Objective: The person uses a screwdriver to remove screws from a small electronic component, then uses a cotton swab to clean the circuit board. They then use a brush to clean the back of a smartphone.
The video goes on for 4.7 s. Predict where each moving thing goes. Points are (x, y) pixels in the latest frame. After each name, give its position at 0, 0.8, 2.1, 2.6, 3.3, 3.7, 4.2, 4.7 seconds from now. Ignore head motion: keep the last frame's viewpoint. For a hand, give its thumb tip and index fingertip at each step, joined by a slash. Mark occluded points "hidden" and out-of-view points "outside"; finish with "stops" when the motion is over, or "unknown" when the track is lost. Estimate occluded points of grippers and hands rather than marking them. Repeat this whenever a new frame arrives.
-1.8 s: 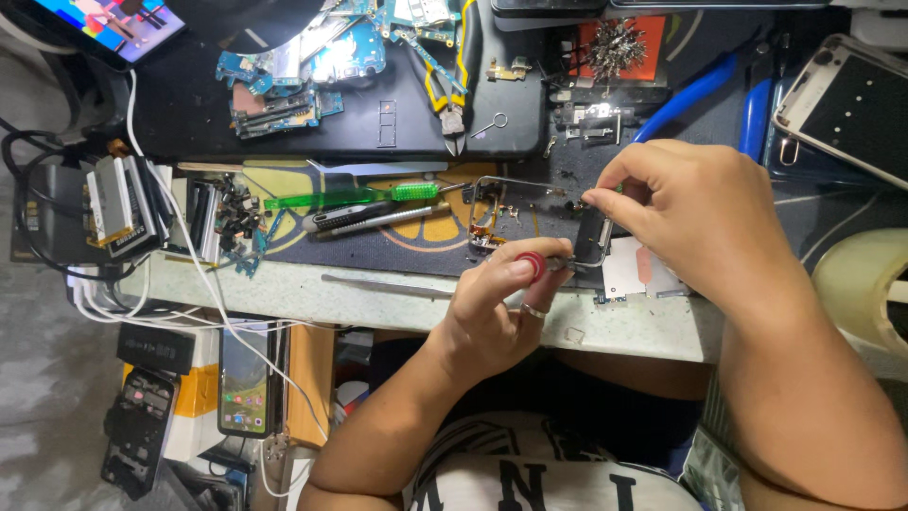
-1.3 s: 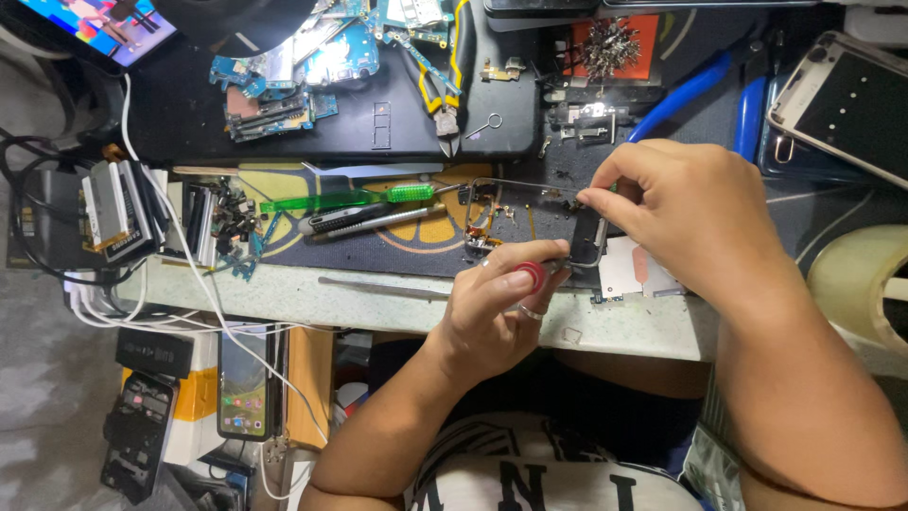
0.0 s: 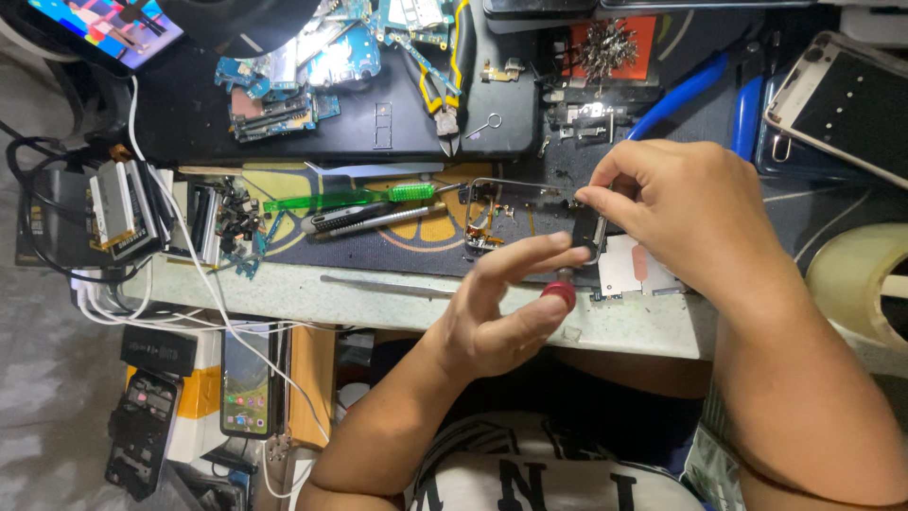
silver screwdriver with red cap: (563, 284) (563, 290) (443, 224) (516, 226) (467, 207) (447, 173) (453, 168) (461, 155)
phone frame with orange speaker module: (536, 227) (536, 227) (536, 227) (536, 227) (521, 186) (511, 172) (519, 173) (531, 170)
small orange-green flex cable: (570, 202) (571, 200) (570, 204) (598, 197) (598, 197) (598, 197) (603, 202) (647, 160)
left hand: (566, 298)/(561, 298) (572, 304)/(558, 301) (476, 241)/(395, 235) (510, 253)/(522, 215) (488, 203)/(481, 189) (466, 170)/(465, 174) (473, 163)/(480, 181) (485, 155)/(492, 177)
right hand: (585, 196)/(602, 189) (588, 197)/(606, 188) (604, 209)/(586, 191) (636, 162)/(632, 144) (629, 196)/(621, 164) (668, 178)/(625, 150) (629, 205)/(620, 184) (657, 153)/(656, 144)

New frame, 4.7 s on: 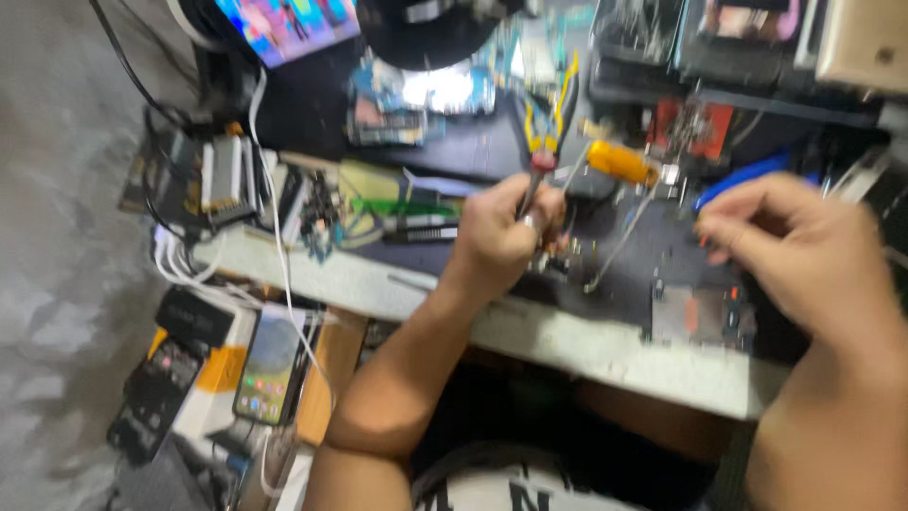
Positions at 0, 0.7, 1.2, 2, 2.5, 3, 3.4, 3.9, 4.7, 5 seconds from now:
silver screwdriver with red cap: (532, 192) (550, 224) (562, 245) (564, 235) (593, 289) (605, 274) (590, 253) (613, 293) (616, 287) (600, 273)
phone frame with orange speaker module: (596, 216) (590, 254) (598, 265) (594, 260) (602, 251) (606, 248) (606, 259) (605, 247) (605, 236) (608, 253)
small orange-green flex cable: (702, 227) (686, 207) (652, 232) (661, 229) (676, 231) (670, 248) (654, 256) (655, 243) (638, 244) (662, 244)
left hand: (554, 196)/(555, 216) (583, 225)/(567, 218) (597, 257)/(579, 251) (590, 242)/(593, 238) (580, 285)/(608, 265) (596, 276)/(622, 235) (615, 262)/(618, 238) (601, 273)/(629, 251) (599, 275)/(627, 240) (595, 252)/(614, 224)
right hand: (710, 223)/(709, 215) (718, 222)/(718, 207) (669, 254)/(680, 230) (682, 228)/(683, 225) (704, 229)/(706, 230) (694, 240)/(700, 245) (672, 259)/(659, 242) (657, 249)/(657, 238) (645, 264)/(634, 253) (688, 264)/(690, 197)

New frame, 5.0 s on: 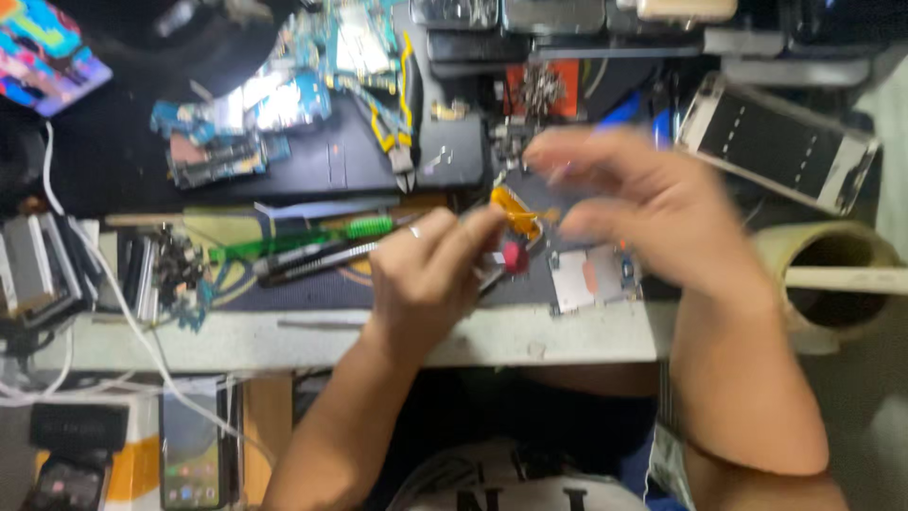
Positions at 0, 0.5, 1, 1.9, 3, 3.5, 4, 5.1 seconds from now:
silver screwdriver with red cap: (497, 258) (454, 253) (489, 285) (446, 264) (441, 259) (448, 246) (442, 238) (354, 289)
phone frame with orange speaker module: (497, 238) (490, 264) (496, 254) (477, 276) stops
phone circuit board with metal shield: (594, 278) (594, 275) (576, 233) (524, 209) (526, 202) (523, 205) (523, 207) (518, 187)
left hand: (489, 237)/(496, 207) (456, 231)/(459, 202) (488, 260)/(506, 230) (427, 229)/(450, 191) (451, 210)/(444, 191) (436, 229)/(445, 192) (425, 236)/(443, 194) (314, 293)/(423, 246)
right hand: (574, 229)/(560, 161) (609, 298)/(605, 235) (579, 234)/(580, 208) (567, 183)/(539, 124) (574, 175)/(545, 138) (573, 182)/(546, 142) (569, 177)/(541, 153) (553, 193)/(537, 175)

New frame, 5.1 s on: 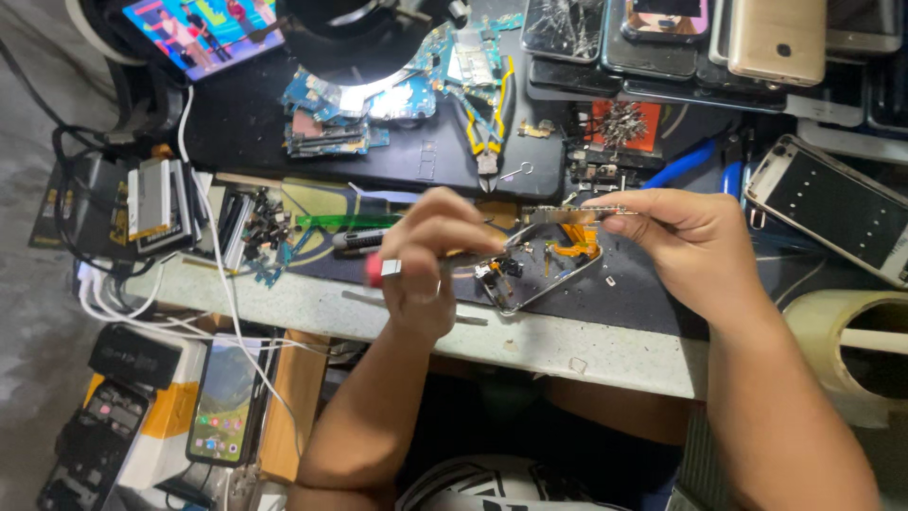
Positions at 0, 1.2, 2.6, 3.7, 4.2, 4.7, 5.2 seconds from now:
silver screwdriver with red cap: (433, 265) (511, 206) (517, 289) (516, 301) (516, 335) (509, 302) (518, 358)
phone circuit board with metal shield: (582, 212) (580, 209) (616, 190) (615, 194) (620, 193) (617, 198) (613, 206)
left hand: (405, 258)/(496, 242) (562, 223)/(545, 200) (567, 241)/(589, 208) (585, 271)/(589, 251) (587, 274)/(588, 266) (589, 265)/(593, 252) (588, 272)/(575, 287)
right hand: (613, 223)/(600, 204) (609, 213)/(599, 191) (661, 183)/(641, 160) (659, 185)/(642, 156) (665, 189)/(642, 160) (656, 197)/(648, 158) (662, 207)/(637, 177)

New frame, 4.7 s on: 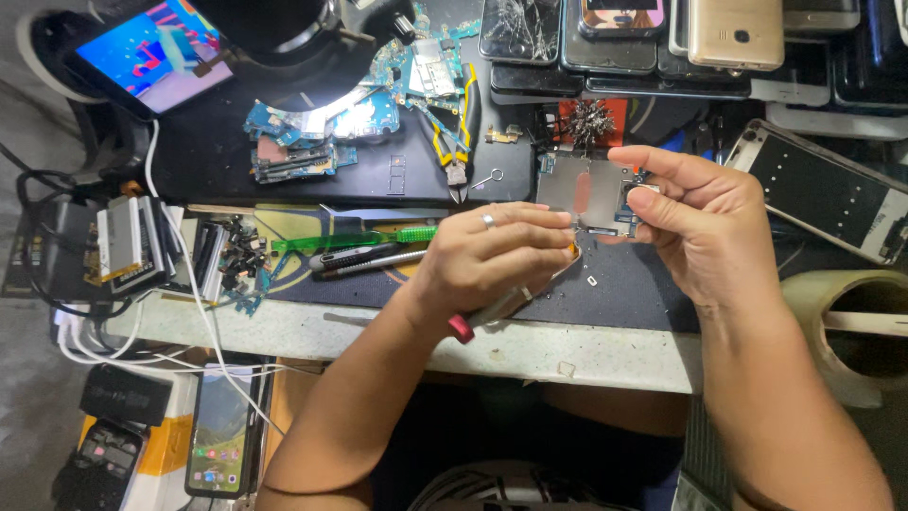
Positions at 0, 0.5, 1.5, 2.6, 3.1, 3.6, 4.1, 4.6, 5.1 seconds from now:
silver screwdriver with red cap: (491, 311) (503, 368) (507, 366) (511, 333) (516, 348) (480, 281) (466, 240) (501, 237) (510, 237)
phone circuit board with metal shield: (592, 196) (589, 205) (577, 203) (624, 199) (627, 202) (649, 203) (622, 205) (604, 200) (596, 213)
left hand: (568, 267)/(570, 254) (566, 276)/(554, 291) (568, 267)/(553, 281) (580, 256)/(573, 257) (588, 254)/(567, 279) (565, 226)/(541, 231) (545, 225)/(557, 228) (587, 246)/(582, 219) (577, 246)/(576, 231)
right hand: (632, 192)/(621, 153) (639, 201)/(612, 172) (621, 197)/(596, 169) (587, 243)/(624, 188) (584, 239)/(631, 199) (595, 246)/(644, 192) (555, 250)/(609, 168) (552, 273)/(587, 163) (553, 261)/(583, 184)

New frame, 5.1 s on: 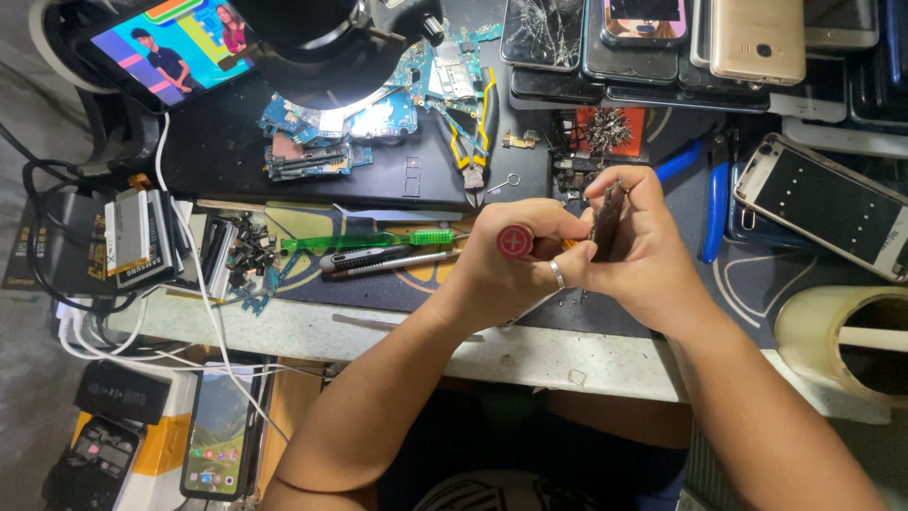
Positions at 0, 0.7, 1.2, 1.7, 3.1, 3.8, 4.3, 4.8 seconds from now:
silver screwdriver with red cap: (522, 243) (472, 223) (503, 254) (503, 255) (537, 347) (543, 332) (548, 261) (612, 244)
phone circuit board with metal shield: (609, 221) (614, 200) (618, 200) (618, 206) (667, 216) (669, 211) (701, 202) (705, 200)
left hand: (589, 254)/(588, 238) (512, 194)/(561, 207) (581, 230)/(570, 220) (590, 239)/(576, 227) (613, 261)/(582, 281) (618, 254)/(593, 266) (634, 238)/(623, 230) (634, 248)/(614, 227)
right hand: (564, 268)/(596, 191) (637, 179)/(642, 165) (635, 184)/(640, 168) (647, 189)/(637, 177) (625, 222)/(678, 213) (635, 215)/(682, 210) (678, 202)/(709, 197) (682, 212)/(706, 198)

